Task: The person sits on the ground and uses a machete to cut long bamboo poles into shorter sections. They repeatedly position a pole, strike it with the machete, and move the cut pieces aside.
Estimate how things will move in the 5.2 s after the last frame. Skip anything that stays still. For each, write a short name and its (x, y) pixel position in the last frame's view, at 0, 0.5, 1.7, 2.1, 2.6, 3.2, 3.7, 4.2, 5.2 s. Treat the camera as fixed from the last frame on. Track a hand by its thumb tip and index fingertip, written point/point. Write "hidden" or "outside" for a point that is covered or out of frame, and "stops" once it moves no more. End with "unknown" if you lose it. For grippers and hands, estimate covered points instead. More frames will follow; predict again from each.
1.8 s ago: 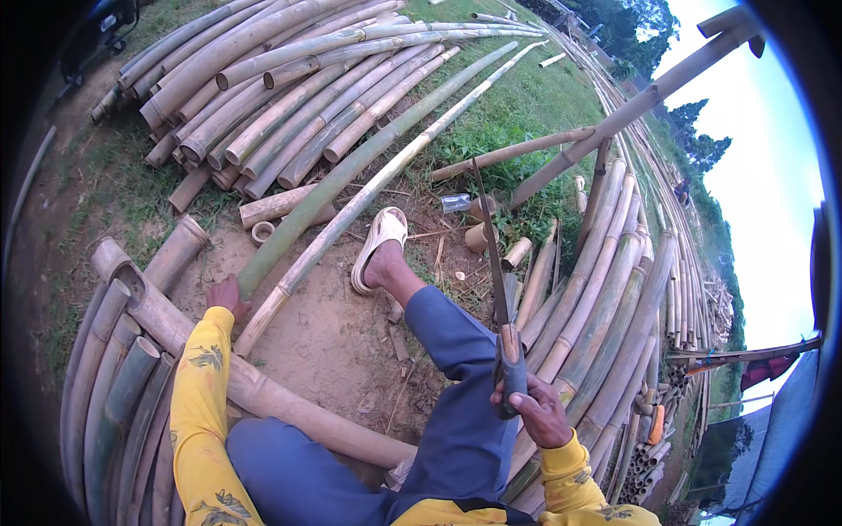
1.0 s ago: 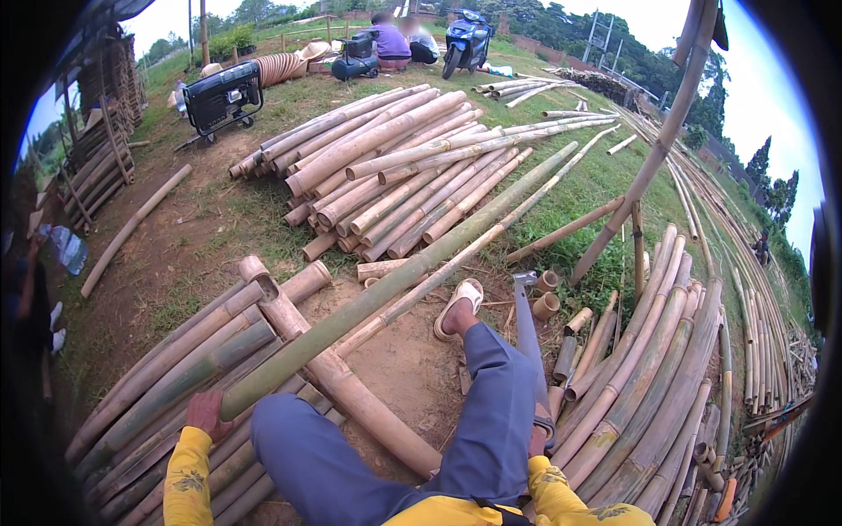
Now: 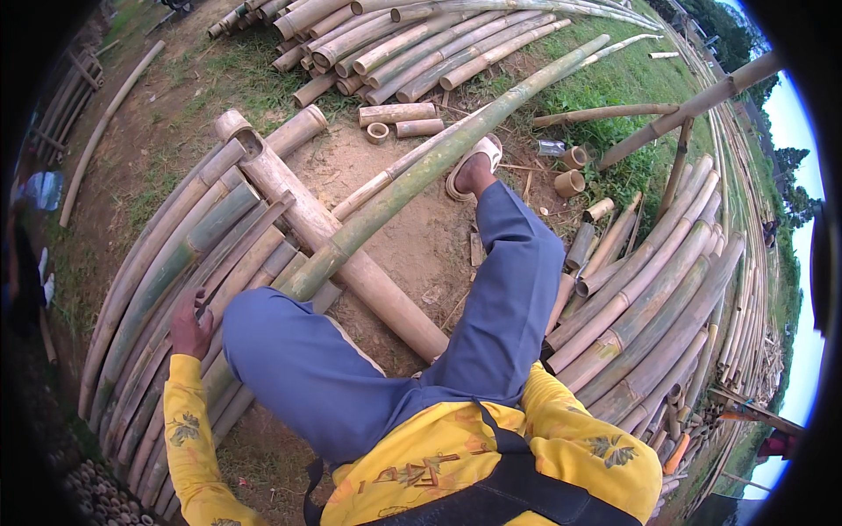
long green bamboo pole: (375, 213) (428, 161) (297, 262) (275, 305) (243, 319) (255, 312) stops
hand saw with dark handle: (517, 260) (492, 272) (492, 272) (492, 272) (492, 272) (492, 272) (492, 272) (492, 272) hidden
split tan bamboo strip: (191, 289) (191, 289) (191, 289) (191, 289) (191, 289) (191, 289) (194, 312) (203, 326) (222, 347)
left hand: (208, 313)/(201, 292) (402, 205)/(378, 175) (182, 428)/(164, 400) (193, 422)/(169, 403) (203, 359)/(223, 365) (196, 352)/(175, 361) (211, 312)/(198, 318) (166, 347)/(175, 342) (192, 360)/(174, 371)
right hand: (511, 328)/(519, 321) (500, 344)/(506, 335) (482, 193)/(477, 181) (395, 202)/(367, 164) (390, 199)/(360, 177) (350, 232)/(321, 210) (290, 215)/(280, 200) (291, 247)/(267, 239) (293, 277)/(269, 269)

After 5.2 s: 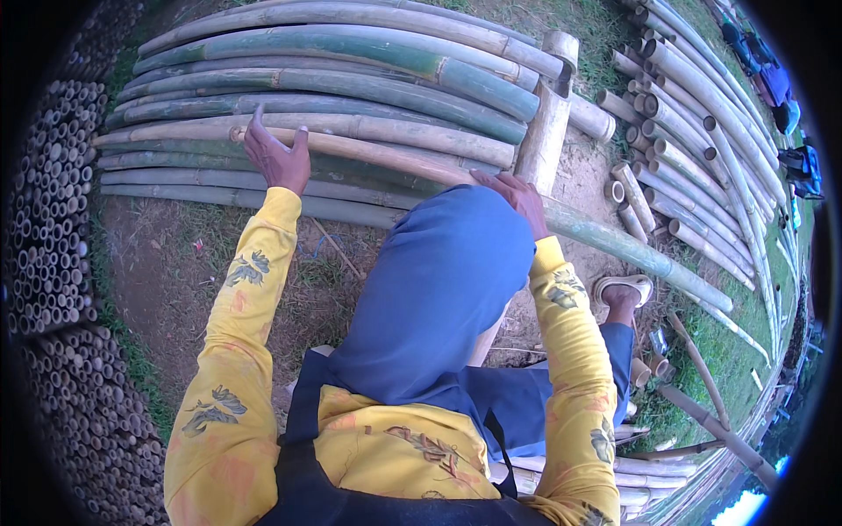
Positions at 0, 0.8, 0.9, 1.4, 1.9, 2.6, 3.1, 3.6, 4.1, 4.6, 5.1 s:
hand saw with dark handle: hidden hidden hidden hidden hidden hidden (648, 442) (596, 313) (609, 315) (599, 325) (583, 320)
split tan bamboo strip: (329, 145) (292, 138) (285, 132) (344, 116) hidden hidden hidden (459, 145) (469, 143) (466, 149) (373, 123)
left hand: (310, 129)/(280, 114) (381, 160)/(384, 144) (385, 158)/(387, 143) (439, 187)/(452, 154) unknown
right hand: (482, 202)/(476, 172) (601, 298)/(629, 269) (624, 355)/(646, 340) (576, 427)/(585, 422) (518, 383)/(525, 380) (532, 421)/(537, 421) (570, 478)/(580, 478) (551, 363)/(558, 360) (563, 362)/(570, 360) (557, 358)/(564, 358) (549, 369)/(553, 371)

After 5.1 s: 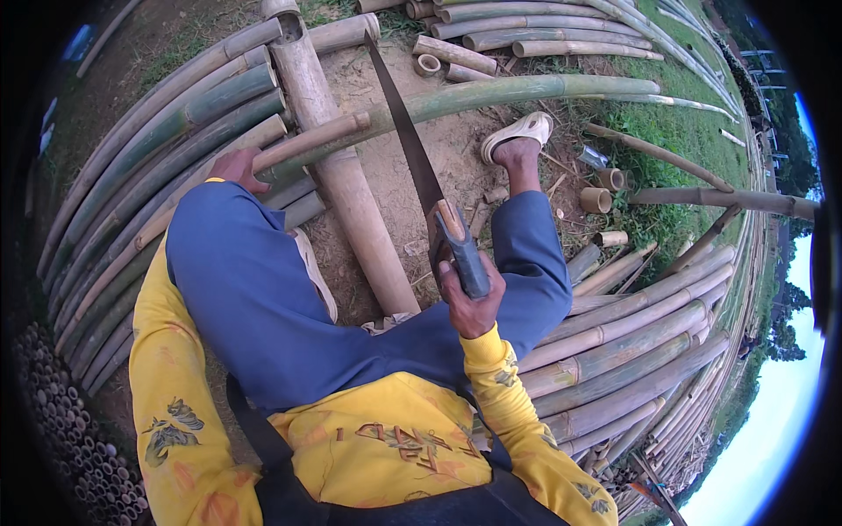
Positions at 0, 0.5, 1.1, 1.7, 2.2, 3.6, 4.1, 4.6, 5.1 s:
long green bamboo pole: (379, 120) (379, 120) (379, 120) (379, 120) (379, 120) (346, 139) stops
hand saw with dark handle: (430, 195) (417, 207) (400, 163) (389, 141) (388, 140) (396, 141) (393, 141) (397, 145) (390, 140)
split tan bamboo strip: (197, 188) (195, 199) (194, 198) (188, 204) (176, 166) (198, 156) stops
left hand: (264, 188)/(260, 153) (265, 190)/(260, 155) (268, 188)/(262, 153) (267, 194)/(261, 156) (250, 143)/(246, 116) (316, 169)/(313, 137) stops
right hand: (441, 264)/(450, 263) (434, 277)/(441, 268) (416, 238)/(419, 227) (406, 203)/(407, 192) (404, 207)/(408, 194) (418, 234)/(421, 221) (412, 216)/(415, 208) (418, 219)/(421, 210) (407, 211)/(412, 206)

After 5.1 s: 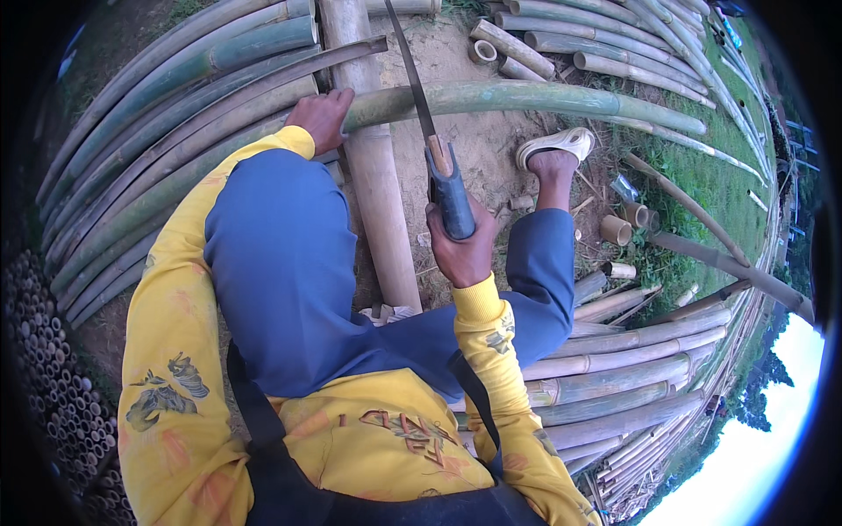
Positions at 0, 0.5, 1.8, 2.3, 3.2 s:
long green bamboo pole: (376, 107) (372, 103) (384, 100) (382, 97) (366, 130)
hand saw with dark handle: (429, 131) (430, 149) (438, 152) (435, 136) (444, 210)
left hand: (340, 135)/(344, 100) (341, 138)/(344, 102) (345, 123)/(347, 88) (343, 126)/(346, 92) (342, 157)/(347, 122)
right hand: (432, 212)/(437, 207) (436, 239)/(440, 229) (443, 238)/(447, 224) (441, 234)/(445, 222) (453, 300)/(458, 287)

